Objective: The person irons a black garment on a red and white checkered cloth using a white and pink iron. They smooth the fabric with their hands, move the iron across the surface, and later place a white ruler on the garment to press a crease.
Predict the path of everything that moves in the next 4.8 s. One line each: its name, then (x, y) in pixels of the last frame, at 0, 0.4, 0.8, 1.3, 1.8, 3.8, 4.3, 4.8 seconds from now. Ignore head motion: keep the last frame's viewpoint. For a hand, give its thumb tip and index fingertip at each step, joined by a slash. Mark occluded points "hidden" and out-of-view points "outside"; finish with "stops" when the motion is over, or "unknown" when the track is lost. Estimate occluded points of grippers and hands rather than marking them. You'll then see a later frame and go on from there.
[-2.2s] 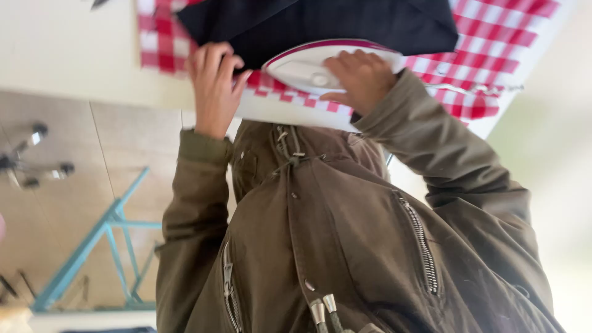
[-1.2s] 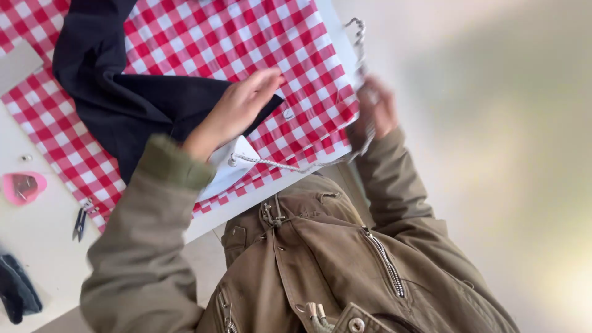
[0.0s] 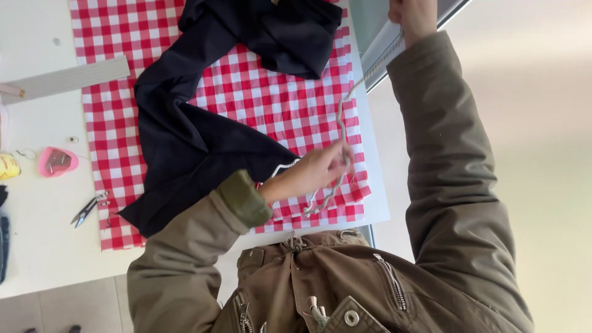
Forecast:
white and pink iron: (257, 209) (257, 209) (257, 209) (286, 205) (285, 209) (280, 208) stops
black garment: (190, 139) (190, 139) (190, 139) (262, 180) (270, 185) (274, 189) (275, 188) (303, 180)
braided iron power cord: (344, 139) (352, 189) stops
left hand: (348, 168)/(349, 155) (299, 145)/(306, 112) (199, 217)/(195, 207) (239, 222)/(235, 215) (234, 222)/(229, 222) (207, 213)/(204, 216) (235, 223)/(235, 216) (226, 219)/(225, 215)

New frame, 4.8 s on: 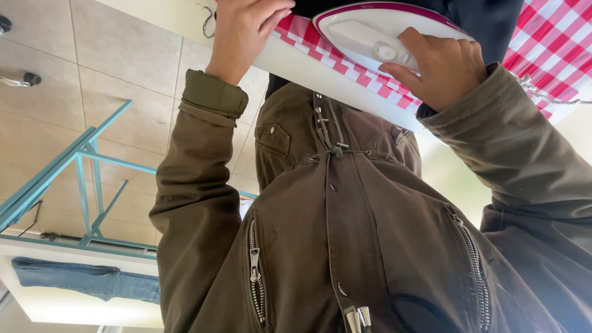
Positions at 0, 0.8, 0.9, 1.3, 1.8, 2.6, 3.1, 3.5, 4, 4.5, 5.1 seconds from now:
white and pink iron: (387, 41) (384, 39) (383, 38) (383, 40) (376, 38) (375, 38) (376, 37) (376, 36) (370, 33) (393, 39) (460, 93)
black garment: (472, 15) (473, 17) (473, 16) (474, 16) (475, 18) (485, 25) (487, 27) (484, 28) (480, 20) (477, 18) outside
left hand: (285, 12)/(287, 4) (282, 18)/(291, 16) (283, 18)/(292, 14) (282, 19)/(291, 15) (288, 13)/(291, 5) (271, 12)/(274, 5) (269, 15)/(285, 12) (268, 13)/(283, 10) (270, 17)/(283, 9) (261, 20)/(276, 13) (292, 67)/(303, 50)
right hand: (383, 74)/(402, 43) (380, 71)/(401, 43) (380, 70)/(402, 43) (379, 72)/(400, 41) (372, 69)/(394, 38) (373, 68)/(396, 40) (375, 66)/(396, 39) (372, 67)/(396, 39) (368, 64)/(390, 35) (389, 66)/(409, 37) (462, 112)/(481, 101)

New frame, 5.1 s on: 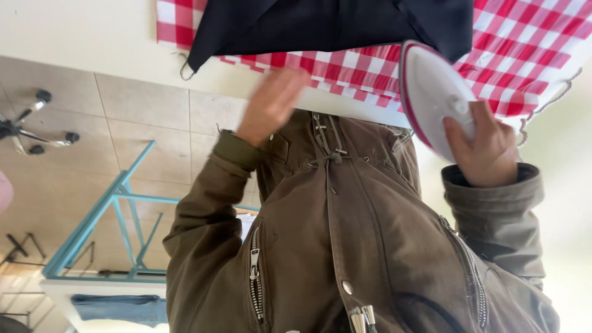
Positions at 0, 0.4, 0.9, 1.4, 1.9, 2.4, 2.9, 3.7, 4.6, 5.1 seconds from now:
white and pink iron: (442, 100) (396, 94) (382, 86) (392, 79) (406, 77) (392, 75) (383, 87) (397, 72) (407, 72) (394, 67)
left hand: (291, 86)/(299, 71) (330, 95)/(336, 60) (328, 88)/(333, 56) (326, 86)/(333, 55) (327, 86)/(333, 56) (326, 87)/(333, 57) (325, 85)/(333, 52) (317, 45)/(316, 34) (315, 44)/(310, 41) (317, 35)/(307, 39)
right hand: (445, 117)/(463, 107) (396, 114)/(415, 99) (380, 102)/(400, 90) (390, 96)/(414, 85) (406, 92)/(427, 87) (393, 92)/(413, 86) (384, 103)/(403, 92) (399, 95)/(418, 75) (402, 98)/(422, 74) (387, 94)/(406, 70)

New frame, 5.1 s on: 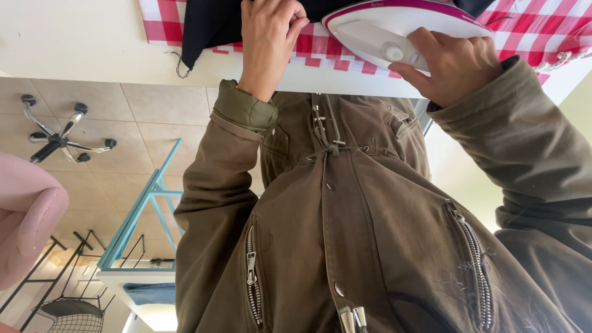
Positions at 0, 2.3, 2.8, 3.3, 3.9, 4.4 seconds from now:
black garment: (314, 7) outside (334, 2) (326, 10) (323, 10) (309, 7)
left hand: (308, 16)/(298, 22) (297, 44)/(303, 33) (313, 33)/(309, 26) (308, 21)/(307, 7) (303, 18)/(297, 9) (326, 64)/(332, 35)

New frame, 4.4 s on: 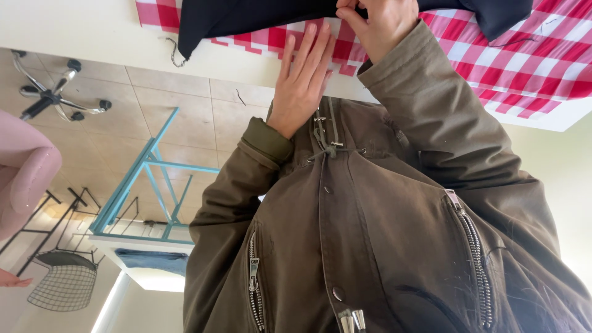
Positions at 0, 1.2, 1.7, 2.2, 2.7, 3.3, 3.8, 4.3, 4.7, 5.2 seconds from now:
white and pink iron: hidden hidden hidden hidden hidden hidden hidden hidden (390, 85) (382, 73)
black garment: (305, 9) outside stops
left hand: (322, 68)/(329, 39) (330, 61)/(319, 23) (322, 58)/(301, 22) (299, 49)/(294, 18) (317, 54)/(309, 14) (317, 53)/(306, 12) (318, 59)/(308, 19) (309, 62)/(301, 23) (310, 57)/(301, 19) (305, 56)/(296, 22)
right hand: (342, 12)/(349, 7) (374, 37)/(362, 19) (344, 50)/(332, 31) (338, 72)/(331, 27) (328, 62)/(329, 17) (331, 63)/(339, 18) unknown

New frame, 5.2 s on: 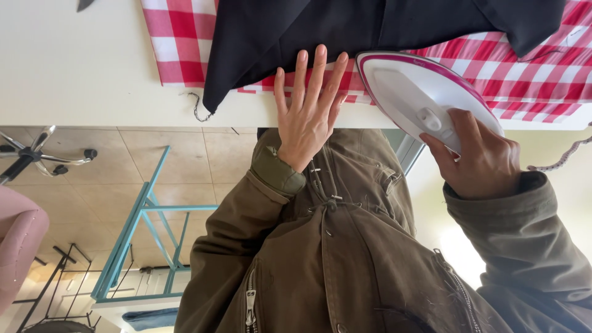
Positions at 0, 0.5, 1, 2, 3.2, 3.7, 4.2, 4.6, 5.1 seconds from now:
white and pink iron: (426, 104) (427, 100) (420, 94) (406, 85) (400, 72) (451, 110) stops
black garment: (361, 24) (361, 24) (361, 24) (340, 31) (353, 15) hidden hidden hidden hidden
braided iron power cord: (564, 159) (564, 159) (564, 159) (564, 159) (564, 159) (564, 159) (493, 82) outside outside
left hand: (342, 90)/(341, 61) (339, 89)/(341, 61) (340, 90)/(336, 59) (308, 58)/(295, 59) (322, 73)/(312, 63) (338, 101)/(345, 84) (454, 74)/(509, 40) outside outside
right hand: (423, 137)/(450, 113) (425, 134)/(451, 108) (419, 129)/(445, 101) (409, 119)/(432, 92) (403, 110)/(421, 78) outside outside (552, 132)/(551, 134) (548, 22)/outside

